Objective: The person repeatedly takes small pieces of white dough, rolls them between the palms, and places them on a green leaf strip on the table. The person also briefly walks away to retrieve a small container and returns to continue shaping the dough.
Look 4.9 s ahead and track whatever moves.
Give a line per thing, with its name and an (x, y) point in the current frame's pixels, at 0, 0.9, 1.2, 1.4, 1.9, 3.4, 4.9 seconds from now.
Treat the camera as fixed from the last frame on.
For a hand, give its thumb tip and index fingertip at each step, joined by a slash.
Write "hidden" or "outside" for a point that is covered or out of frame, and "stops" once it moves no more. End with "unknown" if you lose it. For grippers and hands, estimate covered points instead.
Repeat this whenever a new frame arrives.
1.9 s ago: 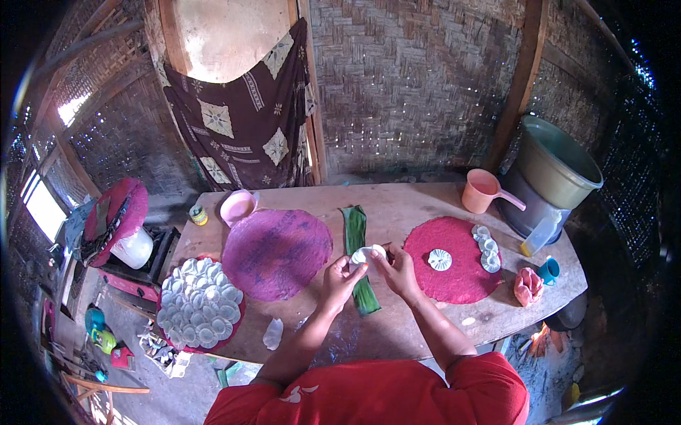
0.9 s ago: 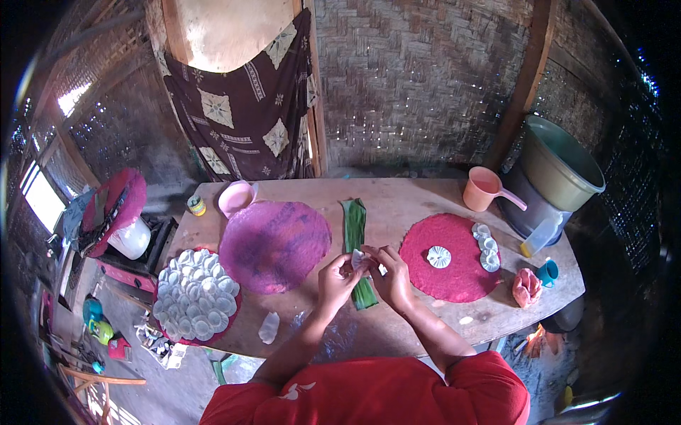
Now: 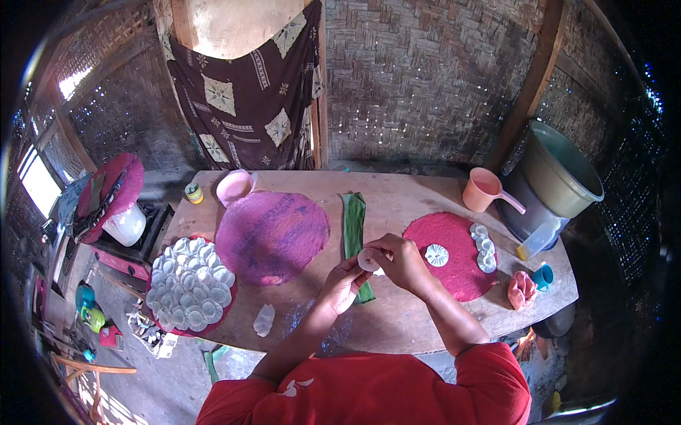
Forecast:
pleated white dough disc: (436, 255) (436, 255) (436, 255) (436, 255) (435, 254) (381, 280) hidden
small translucent plastic scraper: (368, 259) (399, 268) (406, 270) (449, 256) hidden hidden hidden
left hand: (361, 264)/(367, 255) (350, 259)/(354, 246) (367, 295)/(365, 276) (368, 314)/(367, 296) (363, 311)/(358, 303) (354, 260)/(367, 256) (306, 281)/(304, 266)
right hand: (373, 253)/(370, 245) (381, 266)/(376, 248) (406, 277)/(407, 269) (450, 265)/(444, 253) (441, 271)/(434, 259) (382, 289)/(389, 256) (409, 261)/(407, 256)

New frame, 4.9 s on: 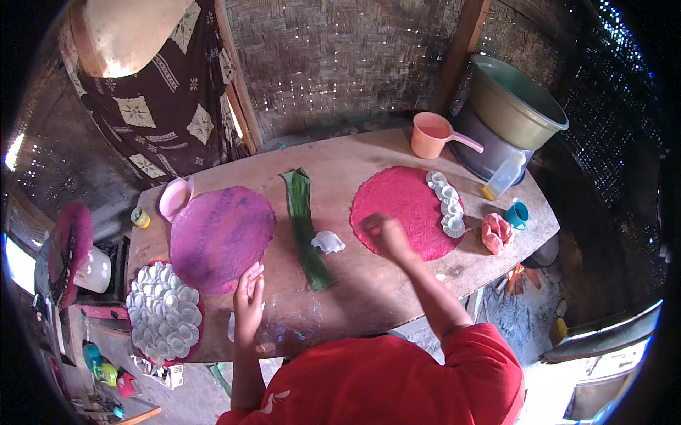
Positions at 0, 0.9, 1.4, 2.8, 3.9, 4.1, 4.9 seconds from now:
white dough lump: (328, 242) (257, 287) hidden (180, 273) (230, 244) (168, 241) (267, 300)
left hand: (261, 279)/(256, 263) (276, 295)/(252, 272) (274, 300)/(271, 293) (146, 298)/(154, 273) (166, 275)/(183, 228) (127, 267)/(136, 233) (191, 285)/(215, 231)
right hand: (365, 229)/(362, 224) (269, 248)/(268, 252) (235, 289)/(244, 279) (187, 224)/(188, 205) (183, 341)/(144, 282) (211, 342)/(188, 296) (203, 345)/(187, 256)

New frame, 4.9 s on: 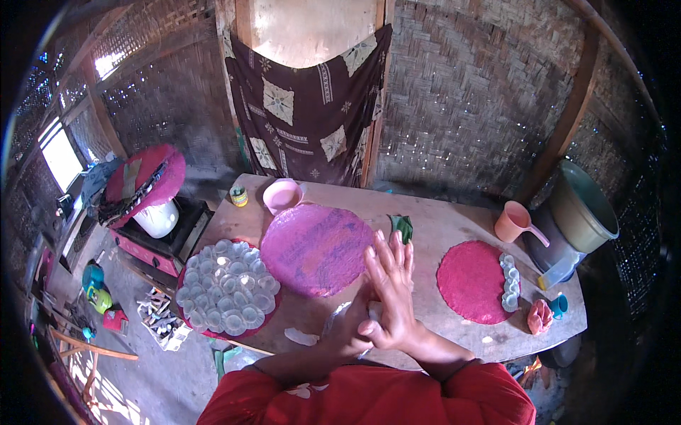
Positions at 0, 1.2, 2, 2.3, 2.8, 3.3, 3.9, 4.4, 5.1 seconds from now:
white dough lump: (375, 311) (332, 303) (343, 310) (360, 302) (400, 277) (399, 290) (402, 244) (401, 289) (403, 255)
clear plastic sheet: (340, 321) (340, 321) (386, 301) (365, 278) (397, 257) (388, 281) (399, 232) (383, 268) (397, 240)
left hand: (352, 277)/(376, 242) (333, 264)/(354, 268) (364, 277)/(372, 279) (357, 274)/(378, 269) (402, 316)/(403, 301) (409, 332)/(401, 311) stops
right hand: (354, 327)/(365, 252) (368, 292)/(378, 279) (388, 301)/(388, 286) (374, 287)/(373, 286) (397, 273)/(398, 262) (393, 300)/(403, 269) (395, 241)/(406, 223) (394, 283)/(400, 266) (394, 248)/(402, 232)

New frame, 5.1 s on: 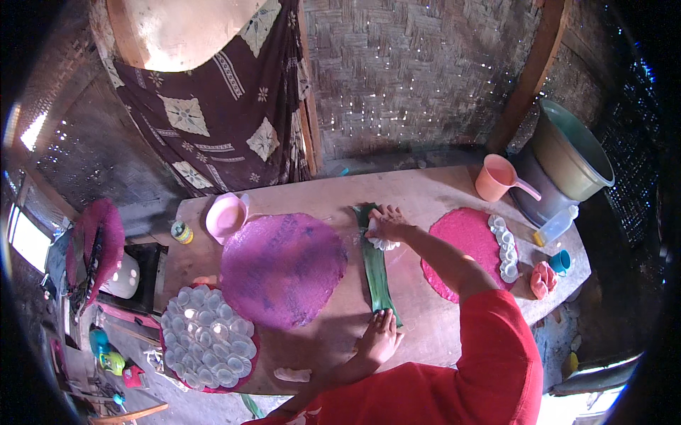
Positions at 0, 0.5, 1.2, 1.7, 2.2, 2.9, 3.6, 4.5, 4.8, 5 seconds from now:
white dough lump: (379, 235) (371, 239) (375, 277) (359, 289) (367, 268) (381, 272) (395, 275) (391, 283) (384, 317) (395, 315)
clear plastic sheet: (368, 226) (368, 261) (355, 350) (355, 350) (355, 350) (355, 350) (355, 350) (359, 340) (356, 330) (369, 307)
pleated white dough disc: hidden hidden hidden hidden (347, 312) (342, 339) (296, 281) stops
small translucent plastic scraper: hidden hidden hidden (382, 283) (374, 291) (357, 308) hidden hidden hidden hidden
left hand: (402, 332)/(390, 314) (338, 263)/(320, 254) (370, 294)/(376, 290) (346, 292)/(354, 286) (300, 300)/(335, 285) (331, 312)/(344, 304) (245, 317)/(261, 304) (353, 308)/(351, 297) (359, 298)/(356, 297) (341, 285)/(345, 283)
right hand: (367, 239)/(371, 216) (361, 255)/(365, 241) (392, 273)/(384, 273) (386, 272)/(390, 263) (374, 281)/(364, 278) (355, 313)/(352, 300) (292, 253)/(309, 262) (393, 277)/(397, 269) (388, 288)/(374, 296) (389, 309)/(378, 298)

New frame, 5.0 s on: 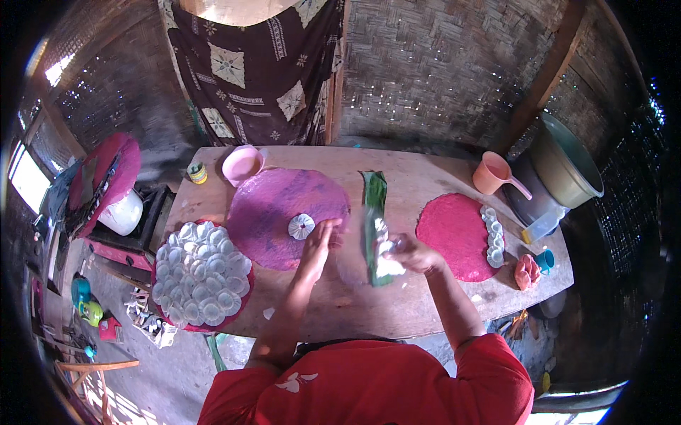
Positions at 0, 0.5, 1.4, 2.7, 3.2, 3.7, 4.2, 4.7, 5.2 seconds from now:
white dough lump: (389, 262) (379, 245) (369, 191) (380, 245) stops
clear plastic sheet: (367, 253) (362, 242) (361, 196) (332, 309) stops
small translucent plastic scraper: hidden hidden hidden hidden (354, 239) (353, 252) (328, 253) hidden hidden
left hand: (342, 234)/(346, 234) (389, 297)/(384, 277) (373, 251)/(361, 234) (323, 227)/(336, 233) (359, 246)/(354, 237) (351, 259)/(342, 232) (316, 243)/(318, 234) (300, 243)/(307, 243) (279, 247)/(283, 242)
right hand: (385, 257)/(375, 248) (374, 257)/(378, 233) (362, 197)/(368, 181) (361, 243)/(347, 243) (366, 246)/(362, 229) (352, 253)/(362, 240) (357, 259)/(339, 248) (326, 243)/(321, 230) (324, 230)/(305, 225)

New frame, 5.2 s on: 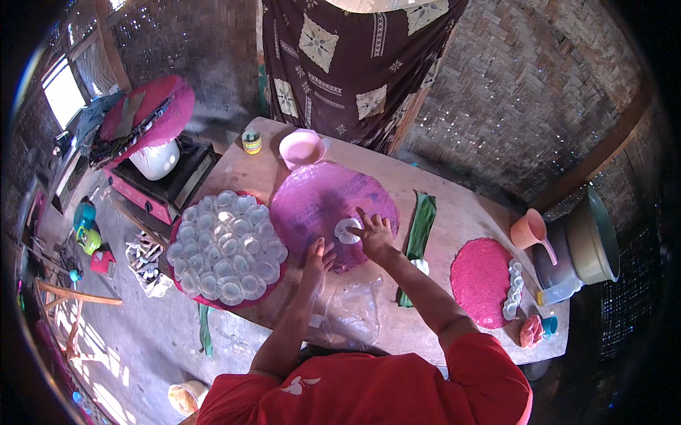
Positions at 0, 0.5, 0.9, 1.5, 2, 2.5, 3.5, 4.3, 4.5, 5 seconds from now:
pleated white dough disc: (348, 231) (366, 222) (373, 239) (385, 245) (384, 255) (382, 262) (375, 294) (401, 306) (414, 311) (502, 316)
left hand: (318, 243)/(321, 238) (317, 240)/(328, 242) (321, 243)/(344, 247) (360, 249)/(362, 245) (363, 253)/(368, 254) (343, 259)/(356, 264) (358, 272)/(368, 279) (391, 309)/(393, 278) (403, 313)/(409, 282) (406, 319)/(405, 283)
right hand: (366, 239)/(349, 228) (371, 236)/(365, 221) (381, 250)/(374, 242) (384, 270)/(384, 247) (411, 272)/(400, 257) (375, 283)/(373, 267) (398, 274)/(385, 268) (401, 314)/(416, 285) (412, 316)/(430, 288) (501, 317)/(520, 305)

